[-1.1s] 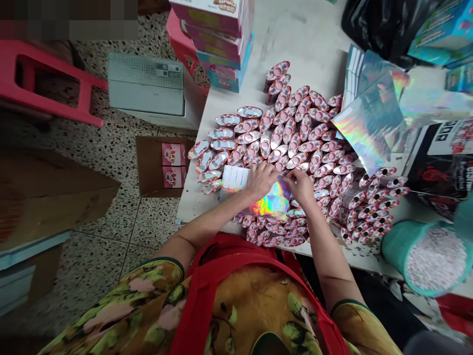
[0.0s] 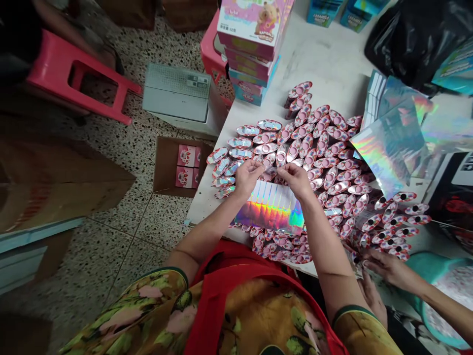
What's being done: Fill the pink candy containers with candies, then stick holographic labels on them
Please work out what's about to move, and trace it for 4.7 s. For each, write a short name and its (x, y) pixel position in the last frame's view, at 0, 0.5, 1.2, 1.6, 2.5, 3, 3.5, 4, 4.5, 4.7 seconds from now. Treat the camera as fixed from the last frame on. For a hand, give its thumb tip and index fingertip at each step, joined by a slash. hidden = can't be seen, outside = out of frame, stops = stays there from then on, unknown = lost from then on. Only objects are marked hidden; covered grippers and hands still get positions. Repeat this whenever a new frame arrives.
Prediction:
holographic label sheet: (271, 208) (271, 208) (273, 206) (267, 206) (272, 213) (272, 213) (272, 213) (268, 212) (266, 215) (265, 218)
small holographic label: (271, 170) (266, 137) stops
small holographic label: hidden hidden hidden (304, 202) (277, 182) (268, 148) stops
left hand: (264, 166)/(260, 168) (255, 138)/(257, 140) (291, 188)/(290, 181) (298, 197)/(301, 191) (275, 178)/(267, 180) (256, 149)/(256, 152) (253, 150)/(252, 148) (303, 203)/(302, 197) (302, 200)/(300, 197) (301, 209)/(302, 204)
right hand: (275, 168)/(279, 173) (274, 137)/(276, 138) (304, 194)/(310, 190) (306, 193)/(311, 197) (282, 184)/(283, 187) (276, 149)/(277, 153) (284, 145)/(287, 143) (307, 203)/(308, 204) (304, 201)/(303, 206) (304, 199)/(307, 208)

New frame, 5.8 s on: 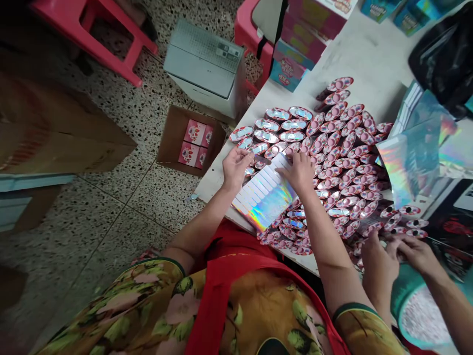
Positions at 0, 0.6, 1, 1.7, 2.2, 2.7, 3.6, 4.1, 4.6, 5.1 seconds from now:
holographic label sheet: (266, 195) (284, 223) (282, 228) (282, 228) (282, 228) (282, 228) (215, 237) (167, 284) (176, 242) (153, 242)
small holographic label: (248, 153) (244, 159) (256, 170) (269, 163) (269, 163) (266, 163) (266, 163) hidden hidden hidden
left hand: (254, 152)/(248, 156) (245, 157)/(238, 160) (251, 165)/(245, 168) (259, 165)/(260, 166) (260, 164)/(260, 165) (260, 201)/(253, 203) (173, 253)/(172, 253) (114, 300)/(127, 288) (134, 257)/(143, 255) (116, 263)/(117, 261)
right hand: (279, 165)/(289, 157) (311, 203)/(322, 203) (261, 171)/(265, 176) (278, 163)/(280, 167) (279, 162)/(282, 164) (299, 184)/(306, 185) (247, 238)/(250, 222) (198, 278)/(204, 267) (198, 236)/(211, 226) (180, 236)/(204, 225)

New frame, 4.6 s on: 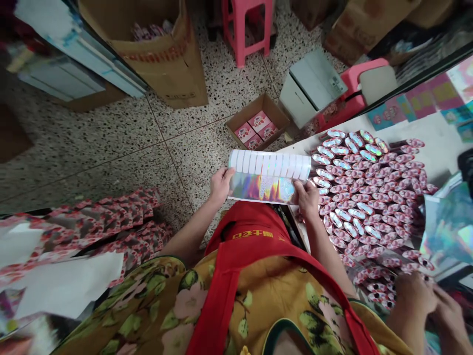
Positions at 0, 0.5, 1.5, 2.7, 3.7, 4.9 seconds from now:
holographic label sheet: (268, 177) (267, 164) (242, 154) (260, 154) (250, 181) (286, 207)
left hand: (234, 168)/(232, 173) (236, 162)/(229, 162) (207, 149)/(206, 138) (227, 142)/(227, 141) (238, 151)/(236, 149) (300, 179)/(306, 176)
right hand: (296, 179)/(294, 182) (295, 169)/(295, 177) (275, 149)/(282, 138) (295, 152)/(297, 151) (270, 171)/(269, 173) (297, 221)/(292, 220)

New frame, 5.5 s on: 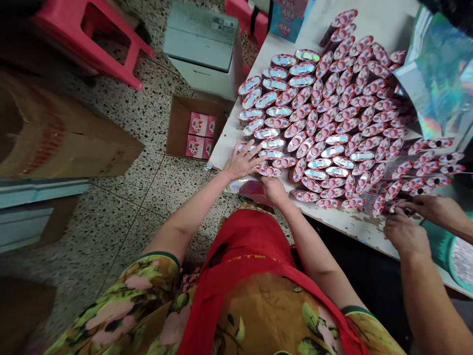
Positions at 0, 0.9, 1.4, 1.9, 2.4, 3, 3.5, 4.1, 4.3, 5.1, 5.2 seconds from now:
holographic label sheet: (250, 189) (314, 200) (329, 176) (332, 178) (342, 165) (351, 157) (351, 157) (351, 157) (351, 157) (348, 166) (348, 167)
small holographic label: hidden hidden hidden hidden (287, 139) (281, 167) (287, 161) (292, 157) stops
left hand: (262, 172)/(265, 158) (283, 175)/(286, 174) (310, 139)/(313, 137) (318, 149)/(318, 144) (281, 143)/(277, 146) (270, 166)/(265, 169) (272, 163)/(274, 166) (271, 164)/(270, 163) (277, 158)/(275, 160) (328, 134)/(331, 135) (330, 140)/(332, 138)
right hand: (262, 183)/(261, 184) (351, 171)/(353, 175) (329, 139)/(327, 146) (330, 136)/(334, 144) (338, 120)/(339, 112) (282, 167)/(287, 172) (293, 160)/(295, 166) (307, 150)/(309, 151) (369, 107)/(370, 106) (333, 132)/(330, 139) (335, 131)/(332, 138)

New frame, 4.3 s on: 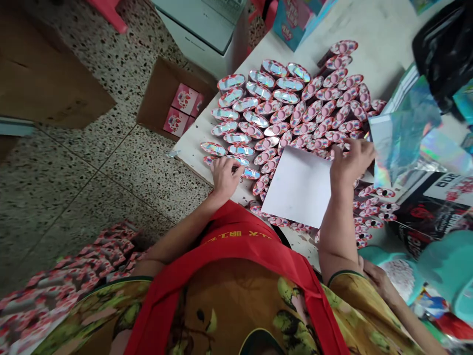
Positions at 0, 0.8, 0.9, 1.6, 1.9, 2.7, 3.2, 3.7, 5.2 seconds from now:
holographic label sheet: (299, 187) (298, 196) (297, 197) (297, 190) (297, 190) (297, 190) (295, 198) (298, 198) (296, 191)
small holographic label: hidden hidden hidden (248, 169) (228, 179) (229, 177) (233, 177) stops
left hand: (241, 167)/(239, 168) (294, 158)/(296, 160) (293, 165)/(295, 164) (247, 162)/(240, 163) (226, 173)/(224, 175) (220, 173)/(218, 175) (239, 162)/(239, 163) (289, 160)/(290, 160) (206, 161)/(205, 162)
right hand: (333, 146)/(337, 144) (300, 158)/(297, 163) (301, 157)/(299, 163) (258, 167)/(261, 163) (234, 177)/(244, 183) (241, 181)/(247, 176) (318, 167)/(326, 165) (299, 166)/(298, 163) (222, 163)/(226, 167)

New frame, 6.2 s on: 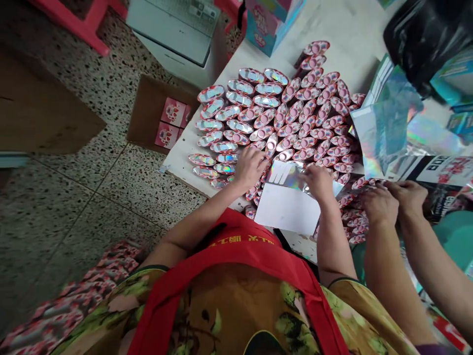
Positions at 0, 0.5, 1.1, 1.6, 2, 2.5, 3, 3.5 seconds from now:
holographic label sheet: (291, 199) (293, 198) (297, 191) (302, 182) (302, 182) (311, 182) (312, 192) (294, 185)
small holographic label: hidden hidden (268, 154) (235, 141) (235, 135) stops
left hand: (267, 160)/(268, 156) (289, 169)/(293, 162) (265, 151)/(260, 152) (230, 138)/(229, 139) (228, 129)/(225, 132) (225, 132)/(223, 133) (278, 152)/(278, 150) (297, 155)/(296, 161)
right hand: (298, 175)/(301, 175) (301, 168)/(302, 174) (302, 148)/(309, 140) (243, 143)/(248, 152) (248, 138)/(250, 140) (330, 141)/(329, 140) (345, 168)/(350, 163) (319, 183)/(314, 186)

